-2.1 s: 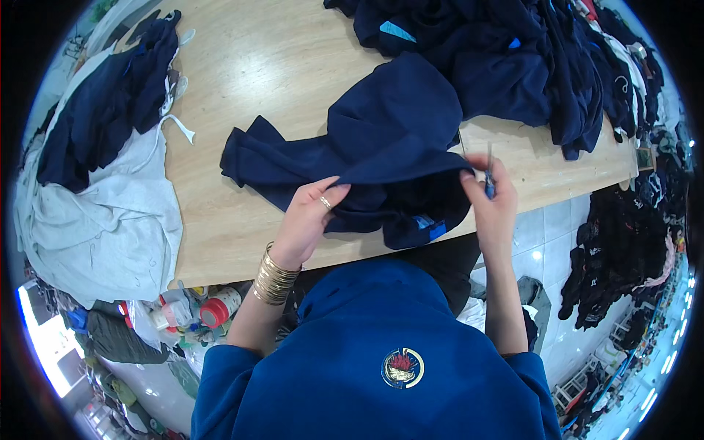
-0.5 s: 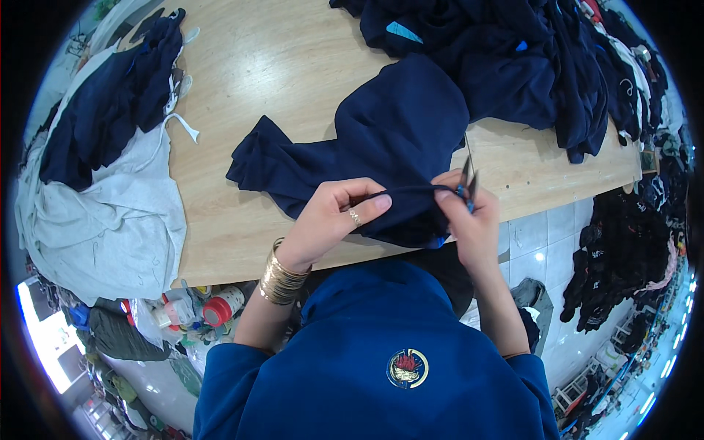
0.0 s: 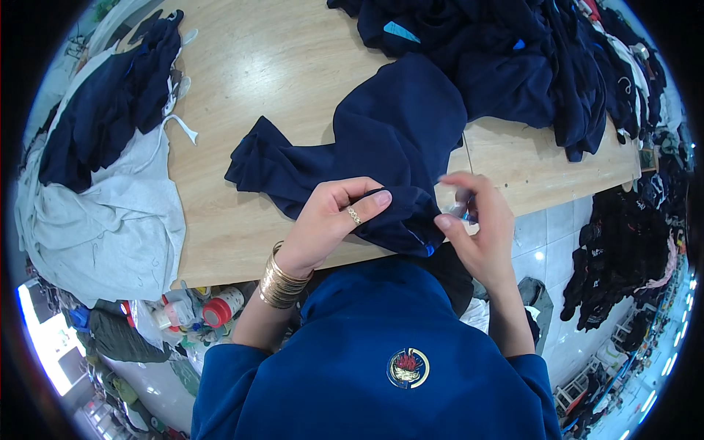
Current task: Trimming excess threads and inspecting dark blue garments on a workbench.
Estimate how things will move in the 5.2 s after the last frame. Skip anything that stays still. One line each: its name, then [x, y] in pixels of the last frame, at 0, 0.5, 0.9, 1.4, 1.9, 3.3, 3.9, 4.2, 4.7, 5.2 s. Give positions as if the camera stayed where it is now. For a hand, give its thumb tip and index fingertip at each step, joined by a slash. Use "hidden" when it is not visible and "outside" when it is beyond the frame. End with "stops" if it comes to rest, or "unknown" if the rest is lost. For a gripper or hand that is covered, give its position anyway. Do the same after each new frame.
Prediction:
blue thread snips: [464, 207] [438, 219] [435, 216] [435, 217] [503, 188] [435, 240] [456, 253] [466, 234] [477, 202] [494, 200]
left hand: [386, 196]/[392, 199] [389, 197]/[394, 201] [391, 202]/[396, 205] [392, 206]/[395, 208] [376, 200]/[381, 191] [353, 171]/[382, 170] [373, 200]/[389, 198] [394, 225]/[397, 199] [390, 218]/[395, 211] outside
right hand: [438, 212]/[450, 184] [414, 231]/[436, 206] [414, 225]/[436, 207] [417, 224]/[434, 209] [463, 192]/[462, 188] [427, 226]/[416, 212] [442, 228]/[441, 219] [432, 227]/[435, 217] [448, 195]/[449, 196] [475, 188]/[478, 187]

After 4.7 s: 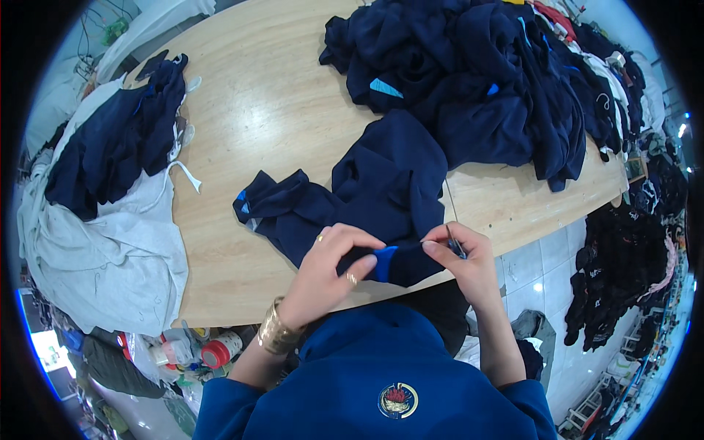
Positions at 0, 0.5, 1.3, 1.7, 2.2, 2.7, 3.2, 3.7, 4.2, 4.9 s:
navy shorts with blue trim: [363, 200] [357, 207] [357, 221] [359, 219] [354, 212] [351, 241] [308, 193] [304, 194] [321, 214] [316, 220]
blue thread snips: [456, 246] [476, 244] [468, 265] [466, 264] [538, 219] [553, 214] [417, 195] [370, 238] [501, 208] [467, 210]
left hand: [376, 266]/[381, 260] outside outside outside [293, 256]/[291, 236] [233, 258]/[230, 233] [216, 219]/[215, 203] [264, 205]/[261, 193] [211, 222]/[224, 215] [264, 225]/[264, 218]
right hand: [429, 243]/[430, 243] [456, 233]/[459, 232] [453, 238]/[459, 232] [451, 241]/[456, 235] [523, 205]/[525, 199] [527, 204]/[530, 191] [414, 175]/[419, 167] [390, 237]/[392, 211] [492, 187]/[497, 192] [466, 189]/[468, 190]

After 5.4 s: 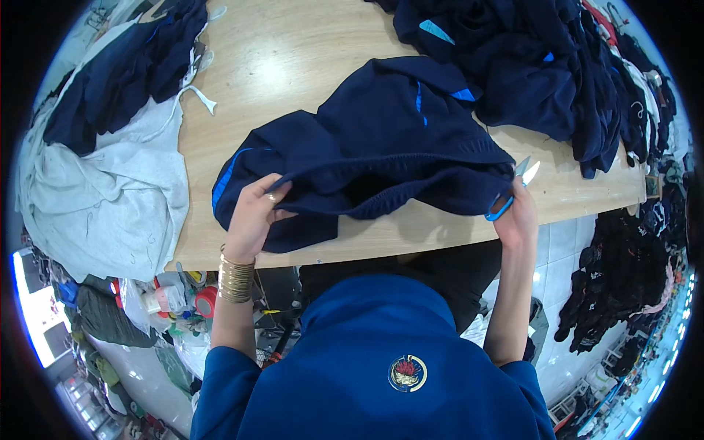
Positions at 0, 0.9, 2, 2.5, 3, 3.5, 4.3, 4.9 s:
navy shorts with blue trim: [368, 154] [380, 147] [385, 193] [326, 117] [431, 0] [391, 144] [367, 150] [304, 190]
blue thread snips: [513, 192] [511, 206] [522, 177] stops
left hand: [280, 185]/[291, 178] [208, 167]/[227, 148] [509, 342]/[477, 308] [193, 130]/[214, 107] [299, 144]/[298, 125] [325, 229]/[314, 210] [456, 257]/[441, 237] [271, 140]/[282, 131]
right hand: [512, 169]/[503, 170] [526, 179]/[519, 170] [390, 170]/[368, 160] [368, 68]/[347, 55] unknown

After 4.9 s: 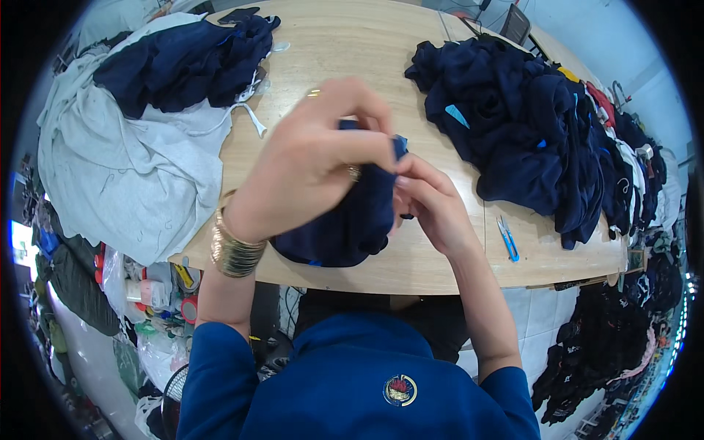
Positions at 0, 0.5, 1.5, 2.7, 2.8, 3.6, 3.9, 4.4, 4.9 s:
navy shorts with blue trim: [347, 214] [380, 181] [368, 178] [413, 189] [405, 185] [366, 141] [371, 163] [377, 164] [367, 182]
left hand: [356, 165]/[372, 160] [377, 111]/[421, 83] [233, 148]/[250, 131] [381, 121]/[417, 78] [360, 100]/[387, 65] [272, 214]/[269, 185] [283, 226]/[283, 207] [328, 231]/[328, 222] [332, 284]/[325, 275]
right hand: [400, 179]/[384, 180] [399, 171]/[393, 150] [516, 138]/[501, 125] [495, 160]/[477, 137] [506, 159]/[487, 136] [473, 222]/[467, 191] [465, 247]/[457, 226] [415, 254]/[418, 223] [418, 249]/[411, 229]

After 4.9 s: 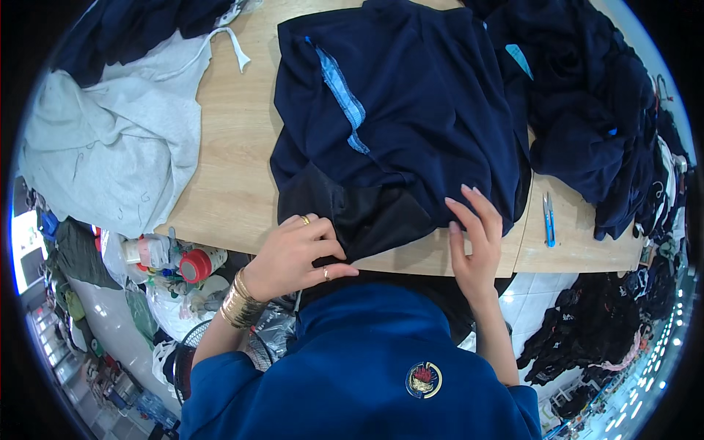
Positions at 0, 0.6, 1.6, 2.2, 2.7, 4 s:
navy shorts with blue trim: [398, 132] [404, 137] [453, 157] [426, 151] [442, 187] [458, 206]
left hand: [345, 266]/[336, 254] [385, 271]/[402, 254] [399, 252]/[392, 245] [452, 241]/[480, 224] [270, 199]/[314, 161] [418, 256]/[445, 232]
right hand: [455, 226]/[451, 202] [491, 253]/[495, 236] [520, 267]/[529, 253] [470, 247]/[494, 227] [499, 263]/[503, 246] [530, 257]/[542, 232]

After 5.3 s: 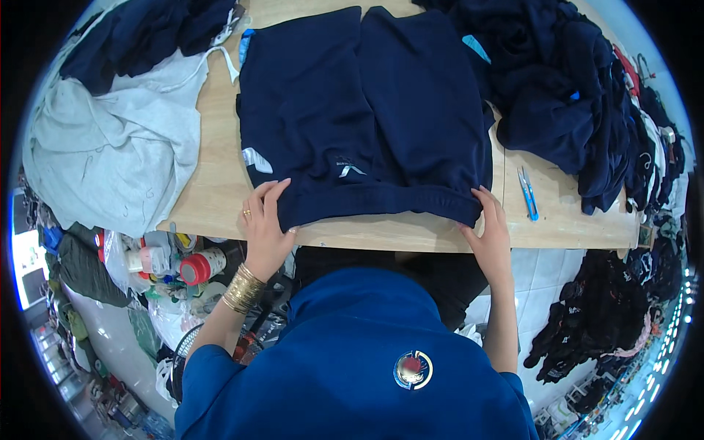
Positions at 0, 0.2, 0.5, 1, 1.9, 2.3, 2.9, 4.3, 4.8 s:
navy shorts with blue trim: [366, 119] [365, 115] [361, 108] [380, 173] [504, 68] [522, 29] [392, 114] [310, 11] [126, 36]
left hand: [289, 227]/[283, 182] [305, 225]/[302, 185] [331, 207]/[327, 199] [257, 84]/[294, 70] [328, 147]/[334, 96] [379, 124]/[368, 94] [401, 157]/[387, 141] unknown
right hand: [465, 226]/[477, 192] [473, 231]/[481, 205] [380, 257]/[372, 241] [378, 169]/[369, 137] [530, 104]/[556, 47] unknown

